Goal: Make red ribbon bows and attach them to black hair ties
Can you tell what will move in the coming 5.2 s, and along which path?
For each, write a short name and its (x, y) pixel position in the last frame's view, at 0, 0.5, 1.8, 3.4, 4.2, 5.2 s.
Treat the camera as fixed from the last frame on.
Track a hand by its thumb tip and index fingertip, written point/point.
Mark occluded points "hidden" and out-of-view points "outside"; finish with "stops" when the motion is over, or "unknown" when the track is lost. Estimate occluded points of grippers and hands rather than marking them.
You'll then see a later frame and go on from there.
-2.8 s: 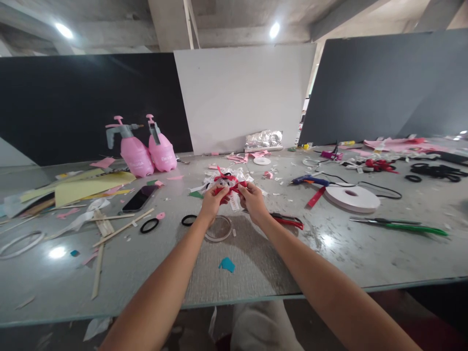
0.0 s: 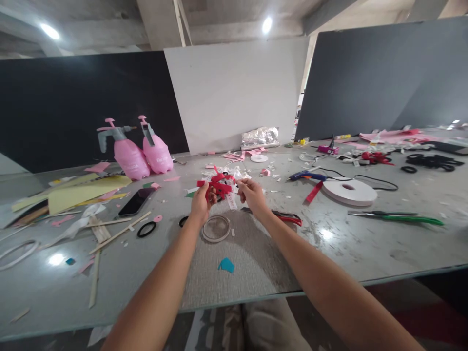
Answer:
red ribbon bow: (219, 187) (224, 188) (226, 195) (233, 195) (237, 191) (236, 199)
blue hot glue gun: (306, 175) (306, 175) (306, 175) (306, 175) (298, 175) (254, 179)
left hand: (209, 181)/(211, 187) (223, 187)/(224, 189) (223, 188)/(222, 187) (231, 196)/(230, 201) (233, 193)/(230, 198) (234, 197)/(230, 201)
right hand: (239, 180)/(238, 185) (230, 187)/(229, 186) (230, 189)/(230, 190) (234, 191)/(238, 198) (298, 175)/(306, 173) (256, 185)/(261, 176)

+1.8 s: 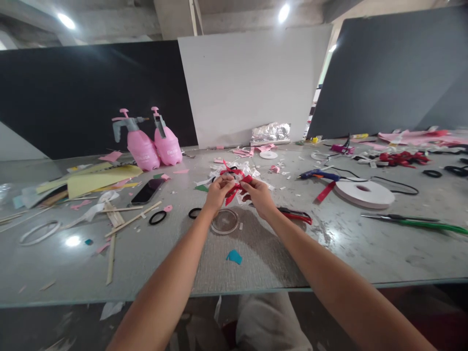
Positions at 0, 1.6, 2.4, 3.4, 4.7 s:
red ribbon bow: (237, 188) (243, 189) (247, 185) (246, 193) (247, 191)
blue hot glue gun: (318, 175) (318, 175) (309, 173) (265, 174) (272, 170)
left hand: (235, 181)/(232, 180) (241, 190)/(240, 194) (243, 187)/(240, 191) stops
right hand: (241, 182)/(240, 184) (244, 185)/(248, 192) (310, 173)/(318, 172) (267, 181)/(271, 172) (273, 177)/(277, 168)

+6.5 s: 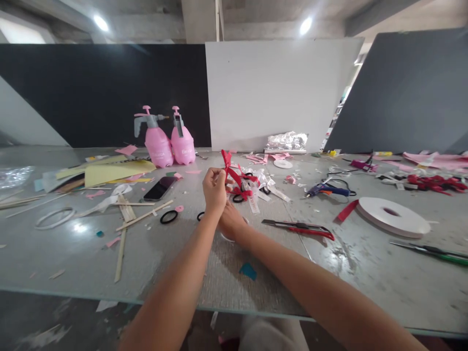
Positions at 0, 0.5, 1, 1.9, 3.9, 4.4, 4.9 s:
red ribbon bow: (230, 172) (246, 181) (258, 196) (260, 196) (259, 215) (256, 205) (254, 204)
black hair tie: (202, 216) (266, 206) (267, 199) (261, 197) (259, 215) (259, 210) (257, 208)
left hand: (225, 170)/(224, 175) (243, 179)/(240, 183) (256, 195)/(253, 198) (257, 196)/(252, 199) (187, 183)/(184, 169) (246, 195)/(247, 193) (257, 203)/(259, 208)

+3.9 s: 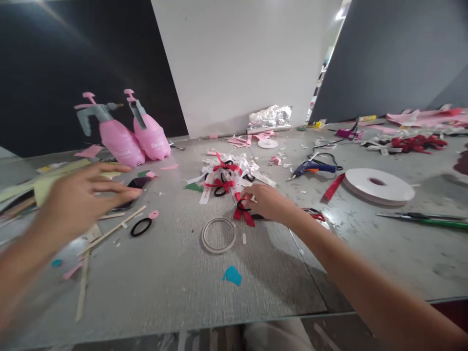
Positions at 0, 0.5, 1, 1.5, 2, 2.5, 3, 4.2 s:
red ribbon bow: (241, 210) (237, 200) (233, 200) (232, 200) (231, 197) (229, 195) (225, 190) (251, 180)
black hair tie: (245, 205) (243, 196) (238, 196) (240, 197) (238, 201) (236, 206) (231, 202) (238, 192)
left hand: (137, 194)/(130, 176) (225, 189)/(226, 187) (235, 199)/(239, 203) (233, 200)/(236, 201) (237, 200)/(236, 203) (234, 199)/(234, 201) (230, 194)/(233, 195) (216, 190)/(213, 208)
right hand: (246, 201)/(242, 199) (246, 195)/(243, 194) (243, 193)/(238, 190) (244, 193)/(236, 191) (242, 195)/(234, 192) (241, 198)/(234, 194) (233, 205)/(226, 194) (240, 178)/(241, 171)

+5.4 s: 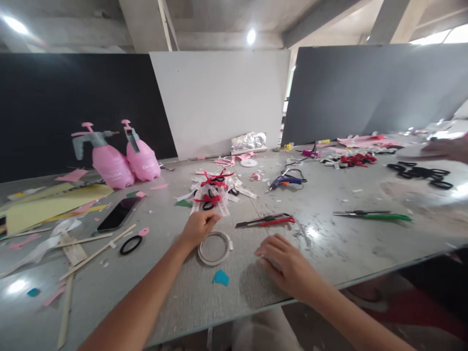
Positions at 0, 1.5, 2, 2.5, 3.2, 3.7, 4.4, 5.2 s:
black hair tie: (131, 245) (134, 246) (191, 216) (184, 203) (186, 205) (197, 205) (208, 206) (208, 203)
left hand: (220, 215)/(210, 228) (131, 254)/(130, 255) (203, 218)/(202, 220) (185, 208)/(185, 211) (189, 212)/(188, 211) (200, 203)/(200, 200) (207, 204)/(207, 202) (207, 205)/(204, 207)
right hand: (263, 257)/(256, 258) (265, 253)/(262, 255) (222, 219)/(218, 212) (222, 210)/(221, 202) (223, 215)/(223, 209) (218, 201)/(216, 197) (209, 206)/(210, 209) (211, 206)/(211, 206)

